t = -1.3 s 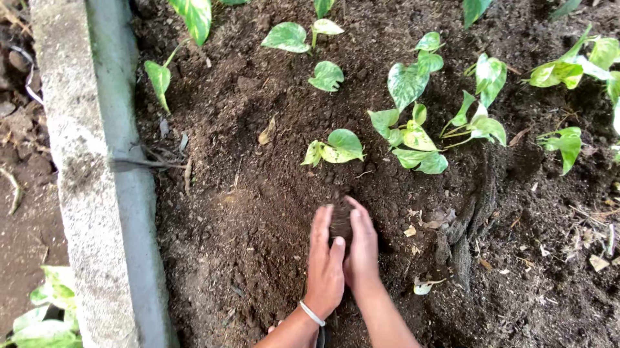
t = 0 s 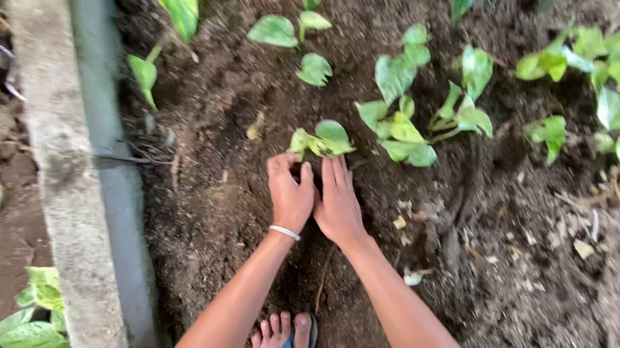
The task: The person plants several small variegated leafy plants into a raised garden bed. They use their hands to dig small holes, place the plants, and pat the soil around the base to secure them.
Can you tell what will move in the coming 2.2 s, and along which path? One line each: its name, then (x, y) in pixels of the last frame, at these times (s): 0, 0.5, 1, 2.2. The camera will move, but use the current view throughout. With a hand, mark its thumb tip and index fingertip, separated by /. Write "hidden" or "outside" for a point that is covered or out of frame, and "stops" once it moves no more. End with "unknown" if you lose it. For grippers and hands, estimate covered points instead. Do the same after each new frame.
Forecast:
left hand: (304, 166)/(297, 160) (357, 281)/(357, 252) (343, 273)/(342, 258) (359, 266)/(367, 256)
right hand: (313, 189)/(325, 155) (434, 269)/(423, 247) (402, 292)/(396, 284) outside

